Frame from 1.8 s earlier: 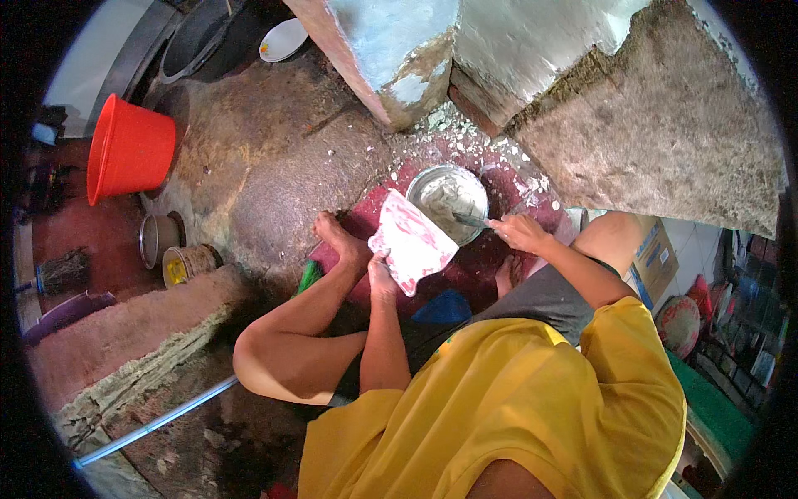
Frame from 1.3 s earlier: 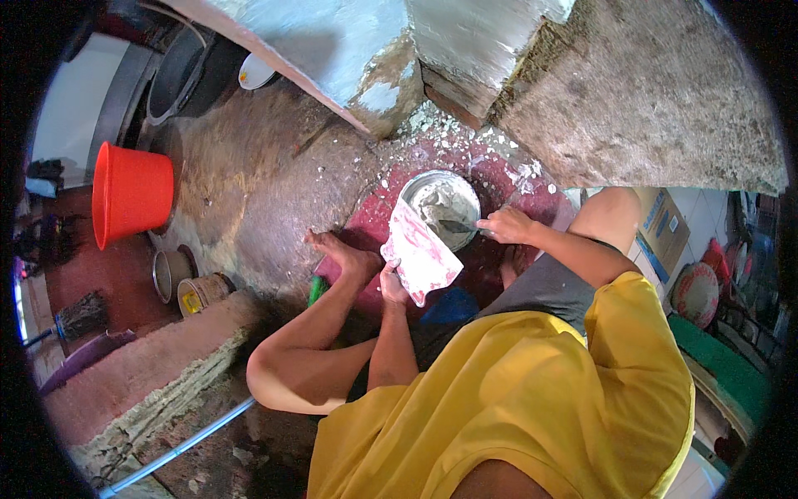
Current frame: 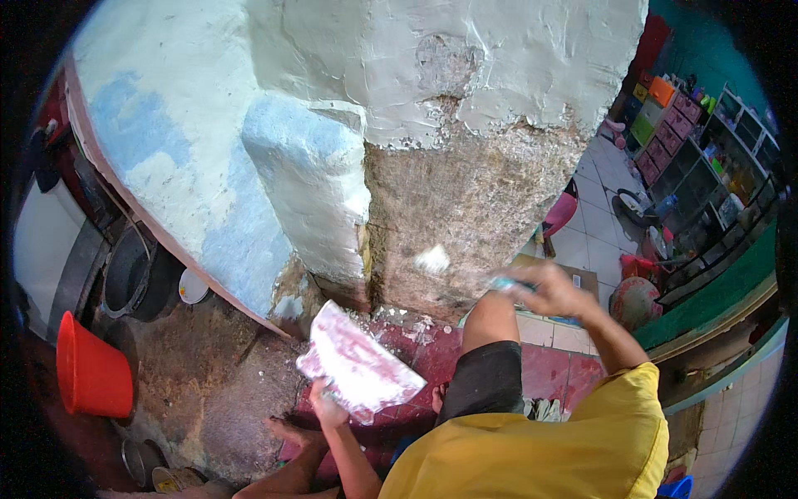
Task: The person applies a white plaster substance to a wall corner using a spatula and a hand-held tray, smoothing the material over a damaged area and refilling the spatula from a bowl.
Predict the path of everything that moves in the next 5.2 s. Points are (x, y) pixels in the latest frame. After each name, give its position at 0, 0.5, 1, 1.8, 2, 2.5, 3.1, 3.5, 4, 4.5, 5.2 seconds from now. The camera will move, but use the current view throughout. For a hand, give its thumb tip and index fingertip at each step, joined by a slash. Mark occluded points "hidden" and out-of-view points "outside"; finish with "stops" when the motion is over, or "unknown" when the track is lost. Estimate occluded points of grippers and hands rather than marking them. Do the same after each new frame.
putty knife with teal handle: (489, 279) (550, 181) (557, 167) (595, 184) (611, 192) (559, 164) (616, 186) (565, 194) (450, 291) (462, 315) (426, 307)
plaster-smeared pink tray: (358, 364) (447, 288) (481, 272) (493, 263) (503, 256) (502, 255) (510, 253) (507, 262) (420, 336) (395, 348) (396, 352)
left hand: (323, 381)/(329, 369) (400, 295)/(409, 286) (439, 277)/(452, 266) (460, 273)/(471, 258) (471, 272)/(480, 257) (476, 277)/(478, 258) (481, 272)/(488, 257) (467, 272)/(474, 257) (377, 348)/(389, 333) (352, 361)/(362, 345) (350, 371)/(357, 354)
right hand: (512, 292)/(499, 276) (578, 201)/(570, 191) (588, 184)/(592, 189) (630, 199)/(636, 212) (642, 200)/(646, 208) (598, 182)/(605, 185) (648, 204)/(651, 209) (606, 227)/(598, 203) (491, 310)/(486, 292) (502, 312)/(479, 308) (462, 317)/(453, 304)

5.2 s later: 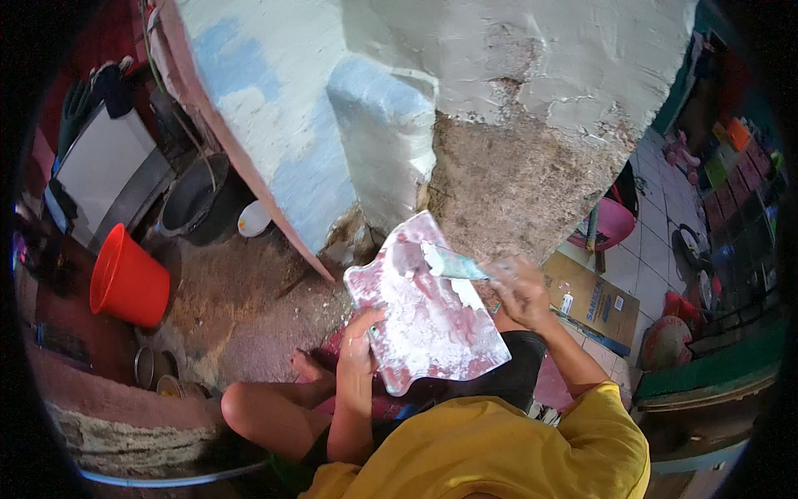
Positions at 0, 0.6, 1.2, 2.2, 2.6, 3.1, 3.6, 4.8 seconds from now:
putty knife with teal handle: (464, 267) (540, 307) (500, 275) (599, 212) (626, 183) (642, 177) (641, 187) (596, 121)
plaster-smeared pink tray: (425, 307) (425, 284) (451, 302) (517, 261) (537, 256) (536, 256) (527, 253) (520, 252)
left hand: (375, 316)/(386, 302) (401, 307)/(405, 289) (428, 324)/(426, 300) (488, 271)/(494, 259) (515, 279)/(517, 256) (515, 279)/(520, 264) (508, 282)/(514, 264) (503, 274)/(506, 254)
right hand: (497, 284)/(491, 269) (568, 324)/(562, 305) (528, 303)/(523, 281) (618, 256)/(613, 234) (647, 204)/(633, 205) (666, 193)/(657, 207) (672, 213)/(663, 213) (621, 117)/(636, 99)

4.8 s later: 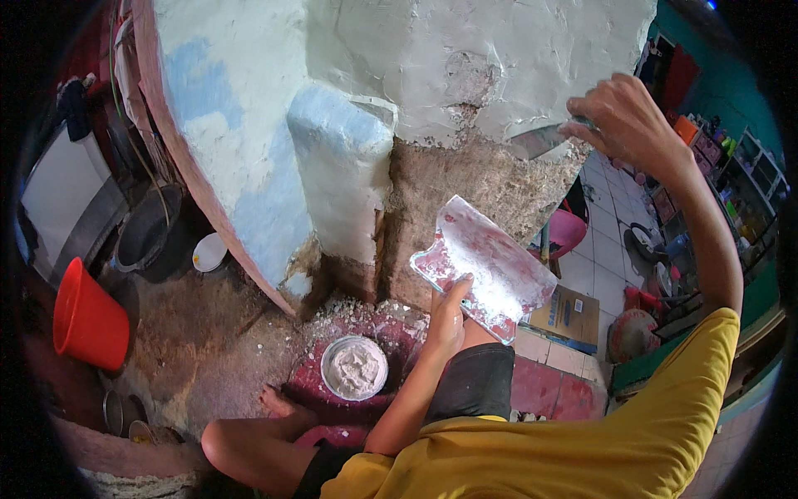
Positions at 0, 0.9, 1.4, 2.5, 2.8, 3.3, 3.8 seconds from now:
putty knife with teal handle: (549, 137) (569, 82) (542, 112) (588, 136) (599, 124) (515, 261) (485, 291)
plaster-smeared pink tray: (481, 267) (477, 269) (479, 268) (481, 267) (481, 269) (458, 289) (421, 316)
left hand: (467, 290)/(467, 270) (463, 290)/(466, 272) (467, 298)/(466, 276) (467, 292)/(469, 276) (465, 293)/(466, 276) (417, 295)/(434, 284) (376, 327)/(388, 310)
right hand: (573, 132)/(586, 114) (593, 75)/(621, 64) (556, 92)/(578, 77) (621, 135)/(641, 123) (625, 122)/(639, 112) (541, 247)/(551, 255) (503, 279)/(507, 282)

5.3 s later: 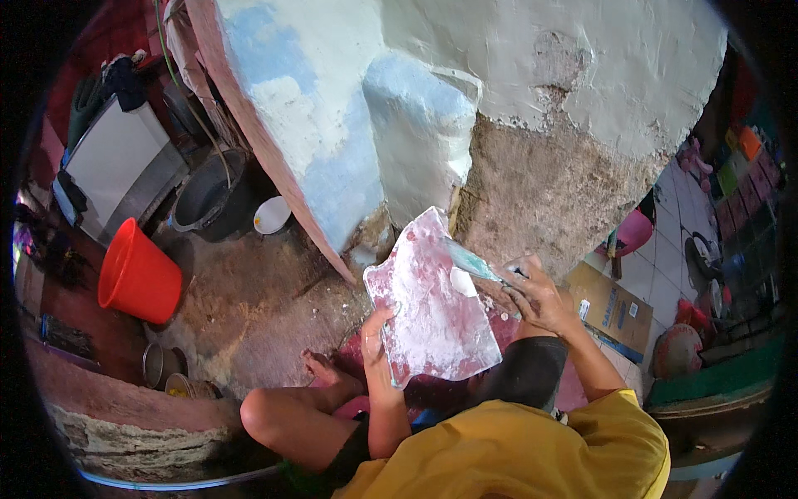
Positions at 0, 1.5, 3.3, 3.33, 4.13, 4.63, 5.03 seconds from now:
putty knife with teal handle: (474, 264) (605, 228) (678, 167) (684, 170) (680, 176) (675, 195) (667, 193)
plaster-smeared pink tray: (431, 301) (492, 294) (500, 298) stops
left hand: (390, 318)/(399, 294) (470, 310)/(468, 288) (479, 314)/(476, 292) stops
right hand: (514, 293)/(500, 270) (612, 278)/(617, 245) (700, 200)/(689, 202) (705, 204)/(694, 207) (705, 211)/(695, 212) (691, 223)/(681, 220) (682, 222)/(673, 218)

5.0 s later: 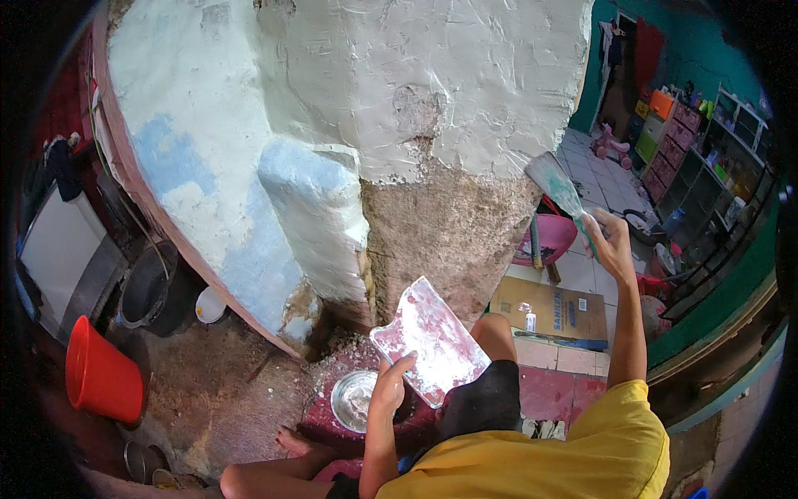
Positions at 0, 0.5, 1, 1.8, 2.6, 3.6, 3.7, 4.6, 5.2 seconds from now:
putty knife with teal handle: (564, 195) (563, 197) (469, 308) (479, 329) (551, 198) (558, 199) (555, 176) (517, 143) (591, 111)
plaster-smeared pink tray: (428, 342) (426, 340) (424, 352) (384, 330) (407, 337) stops
left hand: (412, 359)/(407, 344) (409, 358)/(405, 343) (387, 361)/(395, 350) (374, 360)/(366, 341) (394, 359)/(396, 351) stops
right hand: (585, 216)/(577, 215) (583, 219)/(576, 218) (498, 299)/(494, 305) (505, 345)/(504, 329) (586, 225)/(579, 221) (605, 202)/(605, 189) (608, 176)/(608, 158) (543, 129)/(567, 105) (609, 99)/(620, 70)

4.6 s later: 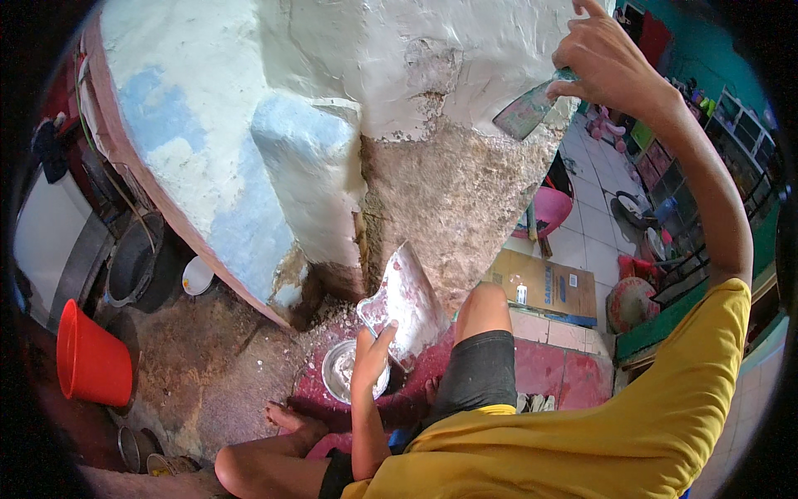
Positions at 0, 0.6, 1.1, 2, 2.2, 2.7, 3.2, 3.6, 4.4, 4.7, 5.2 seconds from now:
putty knife with teal handle: (534, 106) (609, 84) (589, 90) (545, 105) (559, 78) (542, 97) (542, 83) (579, 27) (496, 73) stops
right hand: (562, 95)/(586, 75) (627, 75)/(639, 50) (619, 86)/(629, 64) (571, 94)/(580, 61) (584, 65)/(596, 36) (575, 78)/(581, 45) (573, 67)/(584, 31) (591, 21)/(614, 0) (532, 52)/(545, 20) (519, 55)/(533, 27) (513, 54)/(526, 24)

